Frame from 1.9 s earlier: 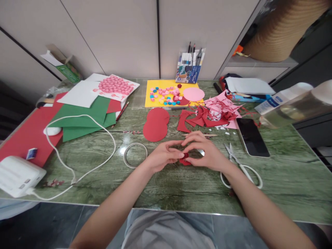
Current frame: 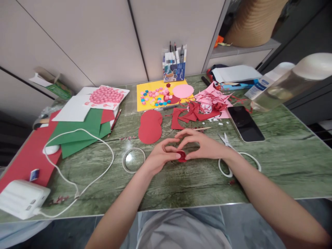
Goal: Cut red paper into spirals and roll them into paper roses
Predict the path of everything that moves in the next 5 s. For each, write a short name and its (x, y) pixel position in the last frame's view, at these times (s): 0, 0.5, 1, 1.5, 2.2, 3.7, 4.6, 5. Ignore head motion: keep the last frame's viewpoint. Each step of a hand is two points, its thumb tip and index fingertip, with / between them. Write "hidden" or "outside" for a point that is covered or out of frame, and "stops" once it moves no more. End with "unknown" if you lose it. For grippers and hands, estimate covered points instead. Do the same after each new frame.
red rolled paper rose: (181, 157) (175, 145) (178, 144) (182, 143) (177, 141) (179, 145) (180, 144) (182, 145)
left hand: (182, 156)/(180, 142) (176, 144)/(170, 132) (178, 145)/(171, 133) (179, 148)/(175, 136) (173, 147)/(177, 137) (178, 149)/(175, 136) (177, 150)/(176, 137) (180, 149)/(174, 137)
right hand: (185, 159)/(180, 152) (182, 140)/(180, 132) (184, 144)/(181, 134) (187, 141)/(182, 142) (182, 143)/(179, 140) (183, 146)/(181, 145) (184, 147)/(183, 145) (185, 148)/(184, 146)

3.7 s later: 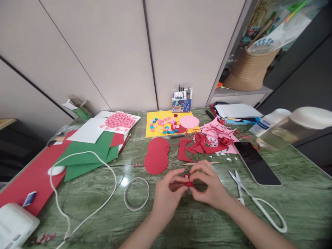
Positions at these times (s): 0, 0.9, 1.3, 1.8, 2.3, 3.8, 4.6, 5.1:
left hand: (187, 188)/(185, 172) (187, 188)/(185, 173) (191, 188)/(184, 173) (184, 187)/(186, 175) (187, 192)/(189, 185) (187, 189)/(191, 183) (192, 194)/(189, 181) (189, 188)/(189, 177)
right hand: (192, 184)/(191, 183) (193, 186)/(193, 184) (195, 187)/(194, 185) (193, 184)/(191, 180) (196, 188)/(195, 186) (194, 185)/(191, 185) (197, 187)/(197, 186) (195, 183)/(196, 182)

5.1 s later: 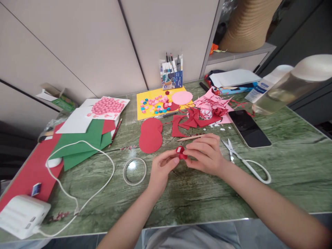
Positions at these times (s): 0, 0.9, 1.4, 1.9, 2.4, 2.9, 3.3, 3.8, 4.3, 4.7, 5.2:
red rolled paper rose: (181, 153) (180, 152) (181, 153) (182, 154) (180, 153) (181, 154) (182, 157) (185, 163) stops
small white tape backing: (179, 149) (177, 149) (178, 149) (179, 150) (178, 149) (179, 150) (180, 152) (184, 157) (185, 159) (184, 157) (182, 157)
left hand: (179, 160)/(179, 150) (179, 160)/(182, 152) (179, 160)/(183, 153) (178, 160)/(179, 155) (178, 160)/(180, 153) (177, 161)/(181, 155) (179, 162)/(181, 158) (182, 168)/(185, 164) (183, 169)/(186, 165) (181, 166)/(186, 163) (181, 166)/(187, 163)
right hand: (186, 154)/(185, 153) (185, 155)/(183, 153) (187, 155)/(186, 156) (187, 156)/(187, 156) (186, 156)/(185, 157) (187, 156)/(185, 156) (187, 154)/(181, 145) (187, 161)/(183, 156) (188, 162)/(187, 159) (186, 157)/(185, 157) (186, 157)/(184, 158)

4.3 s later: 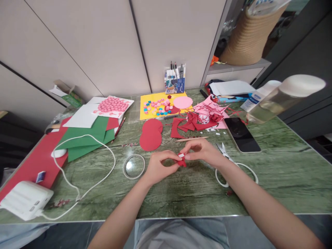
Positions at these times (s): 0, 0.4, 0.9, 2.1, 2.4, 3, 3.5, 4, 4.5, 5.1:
left hand: (179, 165)/(182, 161) (177, 162)/(182, 159) (177, 161)/(182, 159) (177, 162)/(182, 159) (177, 162)/(183, 160) (177, 161)/(182, 159) (176, 160)/(180, 157) stops
right hand: (184, 158)/(182, 155) (182, 153)/(181, 153) (182, 154)/(180, 154) (181, 154)/(181, 156) (182, 155)/(182, 158) (182, 154)/(181, 156) (180, 152)/(179, 151) stops

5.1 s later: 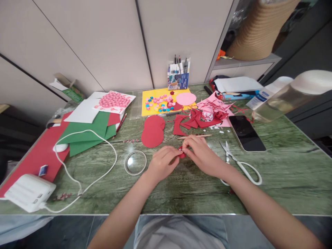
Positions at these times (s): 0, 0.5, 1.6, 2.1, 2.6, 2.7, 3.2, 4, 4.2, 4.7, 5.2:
red rolled paper rose: (182, 153) (181, 152) (178, 150) (178, 150) (178, 150) (178, 150) (178, 150) (176, 149) stops
small white tape backing: (184, 149) (185, 147) (209, 126) (210, 125) hidden hidden hidden hidden hidden hidden hidden
left hand: (178, 156)/(184, 154) (178, 157)/(184, 154) (174, 155)/(179, 150) (174, 155)/(179, 151) (174, 155)/(179, 151) (174, 155)/(179, 151) (174, 154)/(179, 151) stops
right hand: (185, 149)/(184, 152) (189, 145)/(190, 149) (211, 124)/(207, 121) (215, 126)/(213, 124) (215, 126)/(215, 127) (215, 126)/(214, 126) (208, 125)/(210, 126) (182, 153)/(180, 151) stops

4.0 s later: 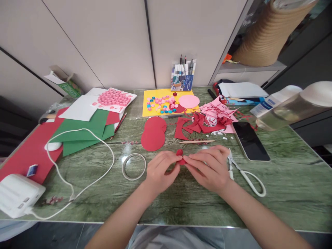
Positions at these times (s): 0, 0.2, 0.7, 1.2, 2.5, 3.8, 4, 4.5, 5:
left hand: (177, 163)/(184, 159) (177, 162)/(183, 158) (178, 162)/(182, 158) (176, 161)/(182, 157) (182, 160)/(181, 156) stops

